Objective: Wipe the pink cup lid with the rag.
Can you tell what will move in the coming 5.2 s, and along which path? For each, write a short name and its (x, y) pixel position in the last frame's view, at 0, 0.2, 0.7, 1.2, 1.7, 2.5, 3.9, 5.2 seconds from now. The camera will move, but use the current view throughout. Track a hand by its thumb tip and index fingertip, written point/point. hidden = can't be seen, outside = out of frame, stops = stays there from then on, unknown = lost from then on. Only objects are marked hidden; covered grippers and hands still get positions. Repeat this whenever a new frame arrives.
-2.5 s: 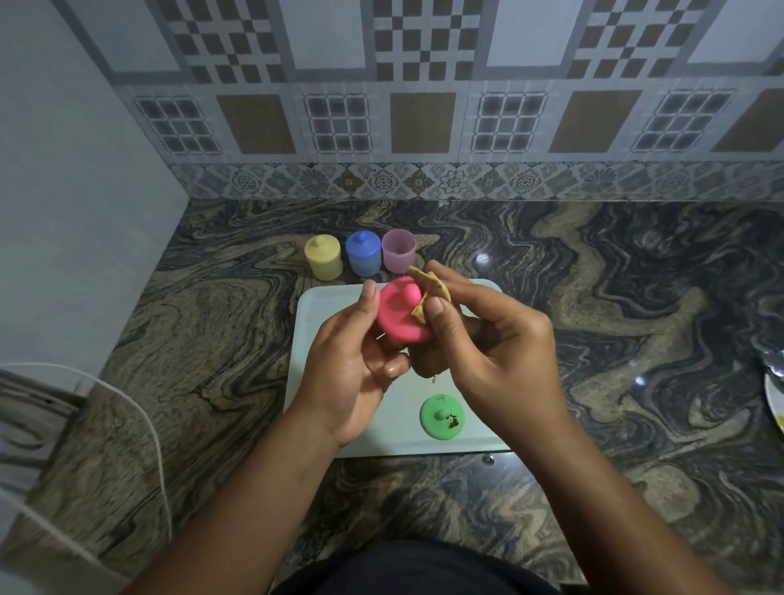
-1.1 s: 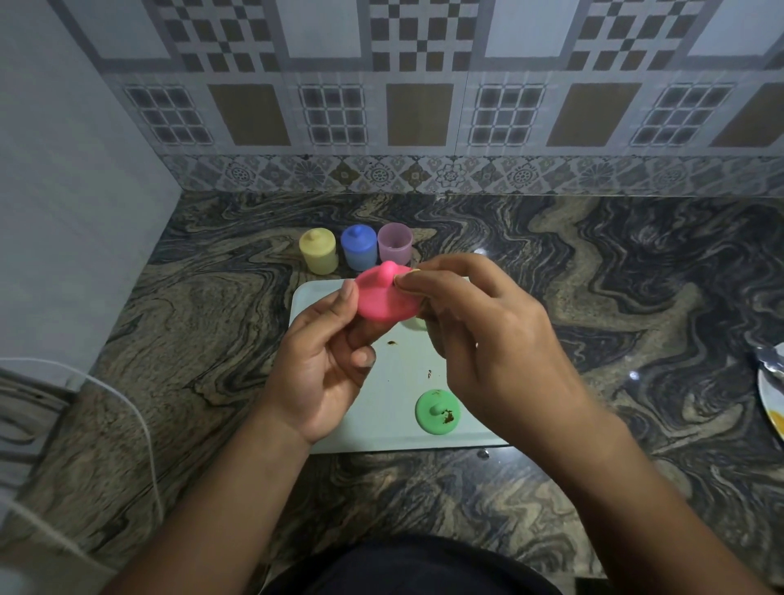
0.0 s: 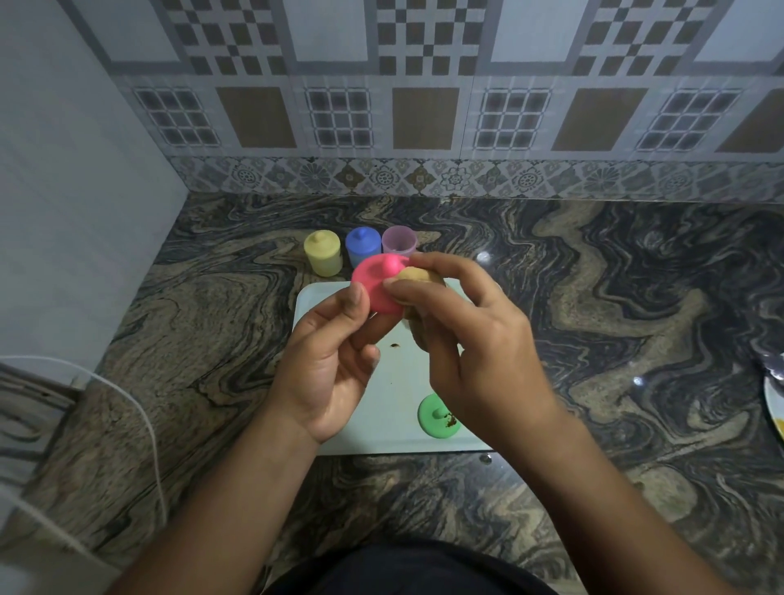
pink cup lid: (382, 282) (384, 284) (379, 280) (385, 278) (396, 306) (395, 296) (400, 297) (412, 315)
tan rag: (415, 280) (424, 276) (412, 277) (437, 259) (418, 292) (419, 284) (428, 288) (433, 275)
left hand: (364, 290)/(386, 278) (363, 289)/(386, 276) (359, 288)/(384, 272) (359, 287)/(376, 273) (359, 280)/(396, 300) (383, 295)/(418, 285) (388, 280)/(413, 273) (408, 318)/(406, 291)
right hand: (434, 301)/(400, 283) (446, 296)/(416, 279) (433, 301)/(396, 280) (457, 270)/(449, 228) (431, 292)/(413, 270) (431, 288)/(415, 262) (440, 298)/(424, 269) (444, 284)/(435, 250)

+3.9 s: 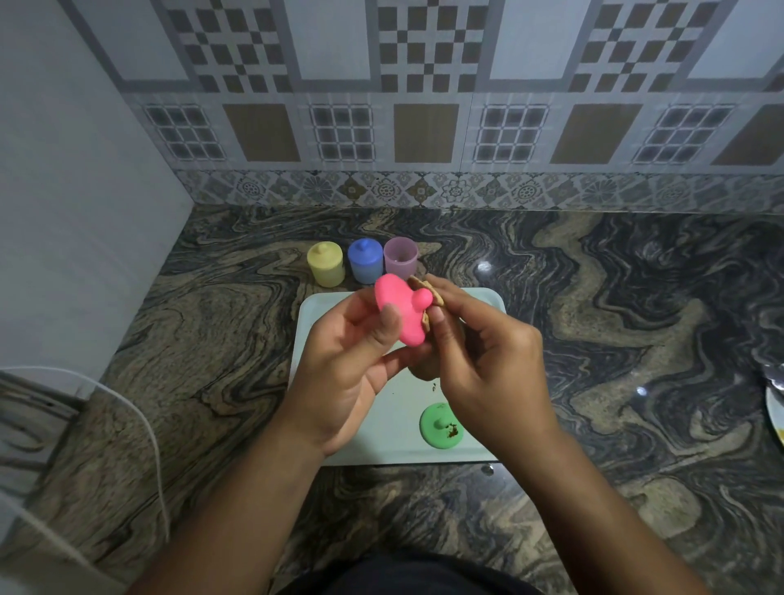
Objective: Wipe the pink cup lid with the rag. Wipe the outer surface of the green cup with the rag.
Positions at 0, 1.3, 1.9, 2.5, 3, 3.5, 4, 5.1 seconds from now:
pink cup lid: (402, 309) (414, 328) (392, 272) (404, 236) (410, 234) (415, 237) (415, 233) (409, 254)
tan rag: (429, 299) (434, 287) (429, 261) (426, 234) (434, 240) (440, 229) (443, 228) (478, 305)
left hand: (389, 293)/(415, 286) (409, 329)/(408, 303) (385, 270)/(382, 258) (399, 237)/(393, 239) (403, 242)/(395, 239) (406, 260)/(403, 238) (412, 257)/(406, 233) (429, 324)/(438, 319)
right hand: (441, 310)/(425, 282) (444, 296)/(435, 262) (448, 279)/(439, 251) (433, 259)/(430, 230) (443, 260)/(442, 237) (447, 238)/(440, 247) (456, 238)/(442, 239) (484, 315)/(475, 302)

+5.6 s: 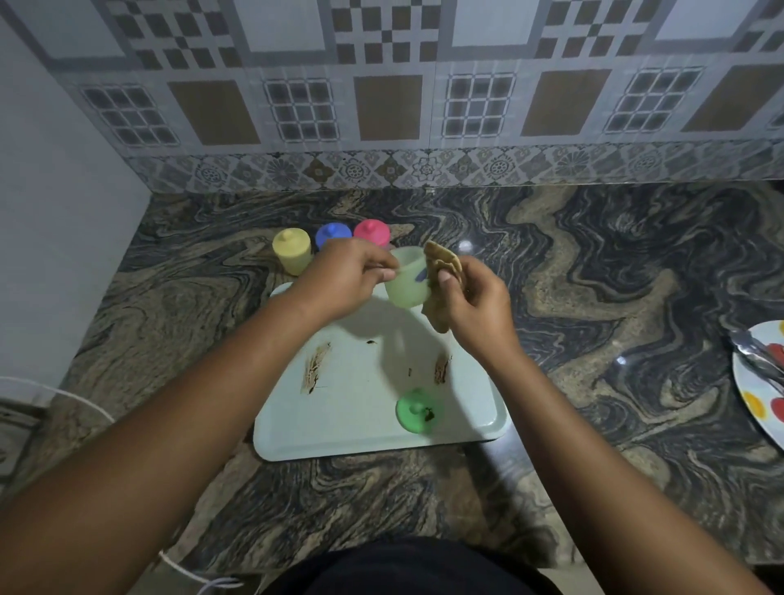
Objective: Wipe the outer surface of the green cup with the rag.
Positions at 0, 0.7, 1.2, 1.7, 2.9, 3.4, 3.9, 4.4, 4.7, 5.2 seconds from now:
tan rag: (441, 275) (445, 257) (463, 245) (474, 235) (481, 232) (481, 232) (478, 232) (464, 230) (483, 221) (472, 221)
translucent green cup: (407, 276) (400, 249) (419, 244) (425, 230) (433, 215) (433, 220) (434, 219) (426, 222) (429, 204) (426, 208)
left hand: (388, 271)/(395, 263) (368, 228)/(376, 213) (393, 216)/(397, 197) (383, 205)/(398, 191) (394, 190)/(409, 160) (392, 188)/(409, 167) (411, 182)/(417, 180) (409, 186)/(421, 163) (395, 170)/(418, 153) (403, 172)/(412, 149)
right hand: (446, 273)/(438, 273) (396, 308)/(410, 269) (400, 286)/(440, 238) (408, 279)/(441, 238) (422, 258)/(482, 198) (412, 262)/(473, 206) (414, 259)/(488, 198) (407, 256)/(472, 195) (412, 250)/(473, 193) (408, 246)/(479, 185)

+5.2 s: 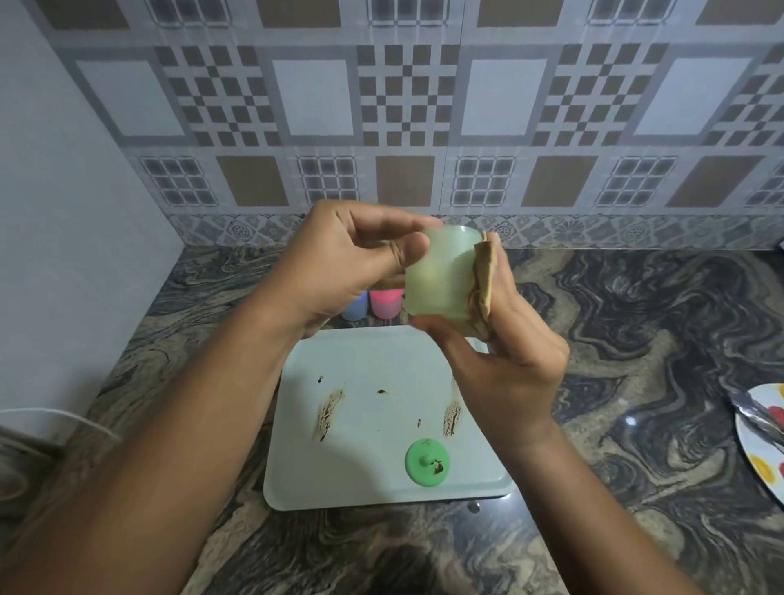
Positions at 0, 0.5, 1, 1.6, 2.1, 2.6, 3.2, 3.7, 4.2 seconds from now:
tan rag: (483, 286) (456, 294) (460, 301) (464, 285) (464, 289) (454, 291) (462, 283) (477, 281) (480, 273)
translucent green cup: (442, 272) (423, 291) (422, 296) (426, 272) (423, 276) (418, 279) (418, 278) (431, 268) (431, 261)
left hand: (427, 247)/(434, 228) (431, 258)/(431, 249) (421, 254)/(426, 253) (396, 248)/(410, 232) (394, 253)/(408, 235) (397, 250)/(407, 240) (404, 235)/(415, 232) (388, 222)/(411, 220) (402, 234)/(417, 221)
right hand: (428, 305)/(488, 256) (412, 319)/(466, 266) (410, 327)/(459, 280) (422, 306)/(471, 257) (408, 310)/(470, 254) (401, 316)/(458, 261) (403, 311)/(449, 267) (424, 304)/(460, 268) (428, 299)/(462, 257)

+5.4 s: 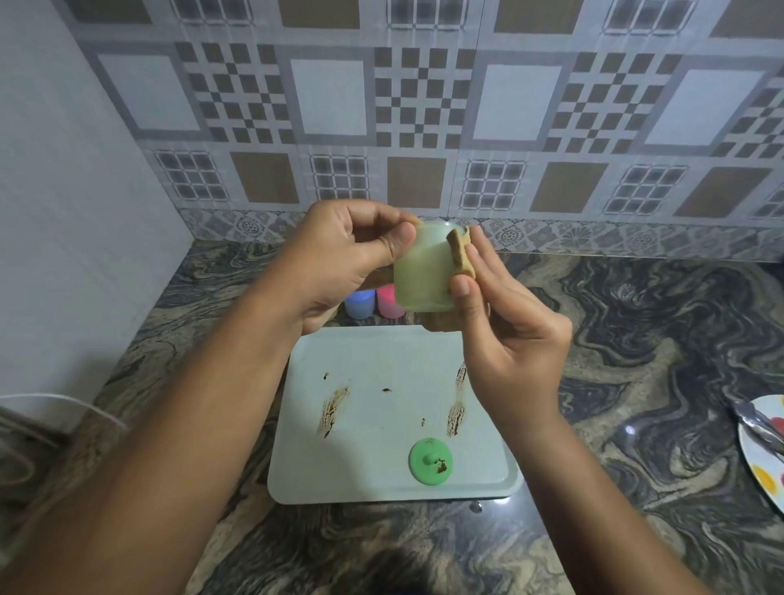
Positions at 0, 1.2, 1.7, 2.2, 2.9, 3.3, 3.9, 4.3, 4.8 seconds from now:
tan rag: (459, 261) (479, 274) (474, 283) (483, 279) (472, 280) (479, 279) (450, 266) (453, 270) (467, 277)
translucent green cup: (428, 266) (434, 265) (440, 264) (443, 261) (434, 271) (439, 261) (429, 250) stops
left hand: (411, 232)/(419, 229) (423, 233)/(423, 234) (430, 239)/(431, 228) (425, 216)/(436, 218) (427, 242)/(429, 223) (424, 220)/(428, 221) (411, 210)/(418, 215) (410, 215)/(416, 219) (405, 222)/(414, 223)
right hand: (458, 281)/(475, 245) (428, 303)/(482, 240) (425, 309)/(479, 248) (426, 303)/(483, 243) (426, 306)/(483, 246) (428, 303)/(487, 239) (434, 290)/(447, 266) (442, 288)/(438, 276) (451, 297)/(447, 291)

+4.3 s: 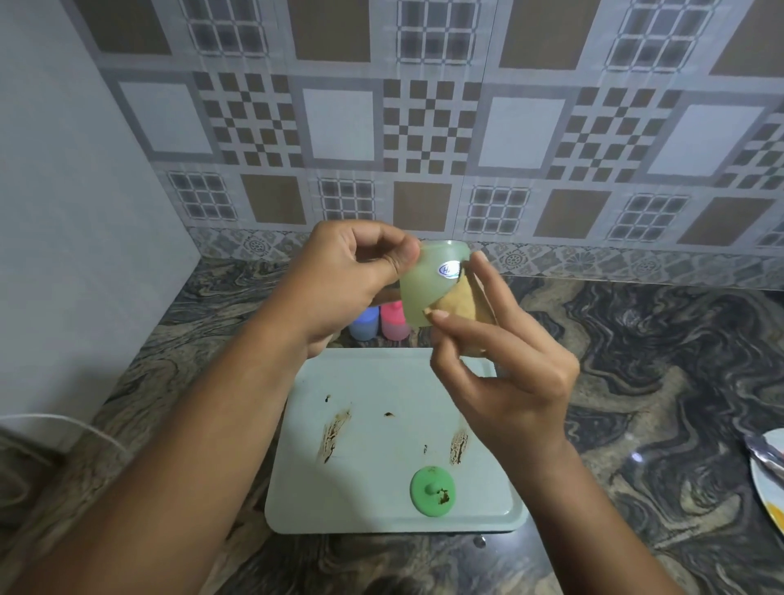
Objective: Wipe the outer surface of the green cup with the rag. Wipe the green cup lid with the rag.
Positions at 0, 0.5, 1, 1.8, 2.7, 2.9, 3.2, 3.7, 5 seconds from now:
tan rag: (459, 301) (473, 308) (456, 304) (448, 323) (454, 312) (461, 323) (465, 350) (472, 454) (450, 399)
translucent green cup: (434, 281) (434, 284) (427, 285) (417, 313) (422, 320) stops
green cup lid: (432, 491) (432, 491) (432, 491) (432, 491) (432, 491) (432, 491) (432, 491) (434, 497) (434, 381)
left hand: (418, 246)/(423, 249) (412, 252)/(421, 253) (411, 255)/(416, 252) (419, 310)/(418, 311) (421, 326)/(417, 327) (427, 319)/(422, 314) (425, 341)/(425, 332) (437, 481)/(438, 461) (429, 393)/(444, 376)
right hand: (449, 319)/(445, 307) (458, 327)/(454, 321) (437, 327)/(433, 318) (449, 336)/(458, 310) (452, 321)/(458, 310) (442, 327)/(461, 323) (453, 355)/(467, 336) (466, 453)/(462, 448) (455, 415)/(448, 389)

